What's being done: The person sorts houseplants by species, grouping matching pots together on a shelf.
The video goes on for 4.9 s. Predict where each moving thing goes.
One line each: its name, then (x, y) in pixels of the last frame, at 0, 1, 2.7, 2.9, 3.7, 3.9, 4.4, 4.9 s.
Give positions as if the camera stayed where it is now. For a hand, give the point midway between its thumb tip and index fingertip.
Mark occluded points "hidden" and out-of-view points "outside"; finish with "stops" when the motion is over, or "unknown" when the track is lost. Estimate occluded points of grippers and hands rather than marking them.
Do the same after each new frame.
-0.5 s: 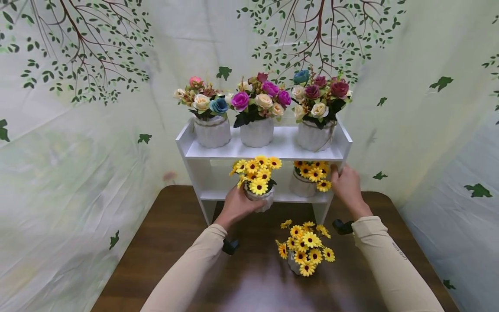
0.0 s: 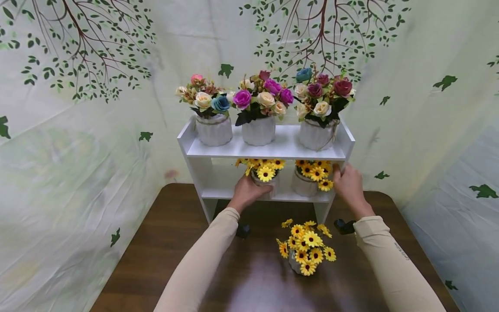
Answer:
bushy yellow sunflower pot: (305, 249) (305, 249) hidden (282, 240) (221, 188) (220, 179) (221, 175) (223, 173)
left hand: (259, 180) (255, 204) unknown

